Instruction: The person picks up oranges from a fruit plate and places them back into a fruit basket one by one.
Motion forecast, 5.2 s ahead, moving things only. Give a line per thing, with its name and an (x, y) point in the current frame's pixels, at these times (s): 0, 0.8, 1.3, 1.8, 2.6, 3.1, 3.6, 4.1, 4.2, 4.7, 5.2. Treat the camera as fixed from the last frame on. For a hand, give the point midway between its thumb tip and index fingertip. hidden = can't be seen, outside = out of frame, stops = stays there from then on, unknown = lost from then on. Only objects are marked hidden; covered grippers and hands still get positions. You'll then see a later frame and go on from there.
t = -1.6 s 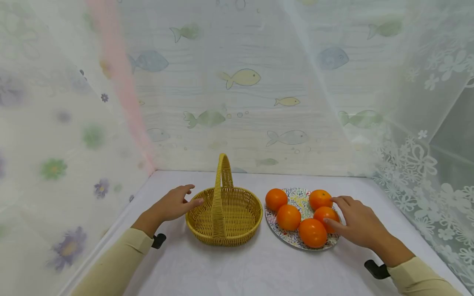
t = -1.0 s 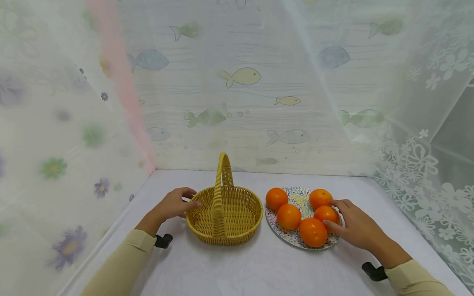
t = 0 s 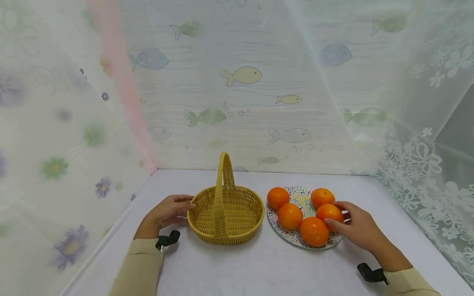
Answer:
orange: (329, 216) (324, 201) (309, 194) (289, 188) (259, 199) (250, 209) (248, 216) (246, 217) (247, 217) (246, 219) (231, 222)
right hand: (326, 211) (322, 197) (307, 191) (286, 187) (257, 199) (247, 208) (245, 213) (244, 214) (244, 214) (244, 215) (248, 210)

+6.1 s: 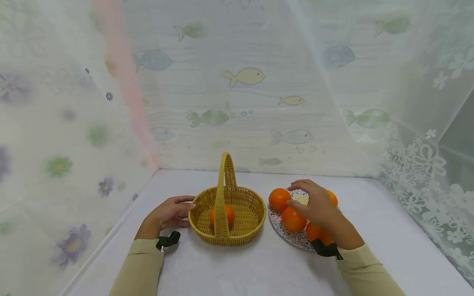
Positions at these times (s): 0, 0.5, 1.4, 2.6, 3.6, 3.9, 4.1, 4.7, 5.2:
orange: (329, 200) (329, 200) (329, 200) (324, 200) (323, 194) (322, 193) (321, 192) (311, 188) (300, 186)
right hand: (285, 196) (302, 188) (319, 191) (320, 198) (320, 191) (318, 189) (319, 189) (307, 185) (297, 184)

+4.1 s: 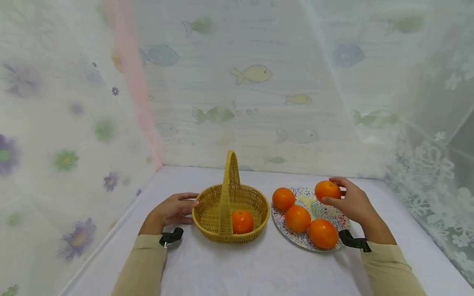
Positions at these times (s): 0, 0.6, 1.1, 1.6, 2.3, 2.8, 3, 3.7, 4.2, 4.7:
orange: (327, 192) (317, 188) (306, 186) (295, 186) (275, 187) (261, 192) (258, 193) (253, 198) (253, 201) (253, 203)
right hand: (323, 189) (312, 185) (301, 183) (290, 183) (271, 185) (256, 190) (253, 191) (249, 196) (248, 199) (249, 201)

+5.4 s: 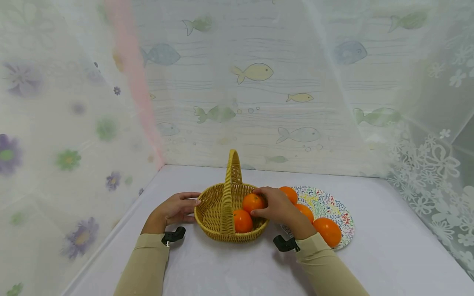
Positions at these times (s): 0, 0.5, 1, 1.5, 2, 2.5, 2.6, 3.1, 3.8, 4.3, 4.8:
right hand: (250, 202) (251, 201) (256, 194) (263, 191) (270, 188) (274, 189) (275, 189) (275, 191) (276, 194) (277, 193) (278, 190)

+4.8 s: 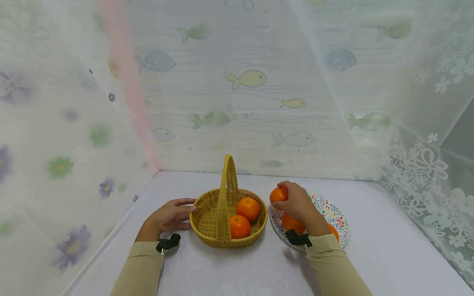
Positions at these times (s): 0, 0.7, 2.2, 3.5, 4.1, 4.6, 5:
orange: (280, 197) (277, 194) (266, 196) (254, 205) (252, 208) (251, 210) (250, 212)
right hand: (273, 194) (271, 190) (261, 195) (249, 207) (247, 209) stops

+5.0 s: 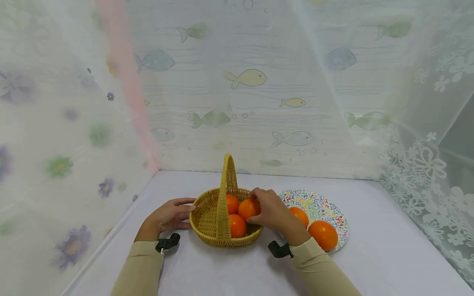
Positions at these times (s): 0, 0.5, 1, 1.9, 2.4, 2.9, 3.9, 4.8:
orange: (297, 218) (297, 218) (297, 218) (297, 218) (297, 218) (294, 221) (293, 219) (287, 213)
right hand: (245, 210) (245, 210) (246, 209) (265, 211) (278, 214) (282, 221) (285, 221) (280, 212)

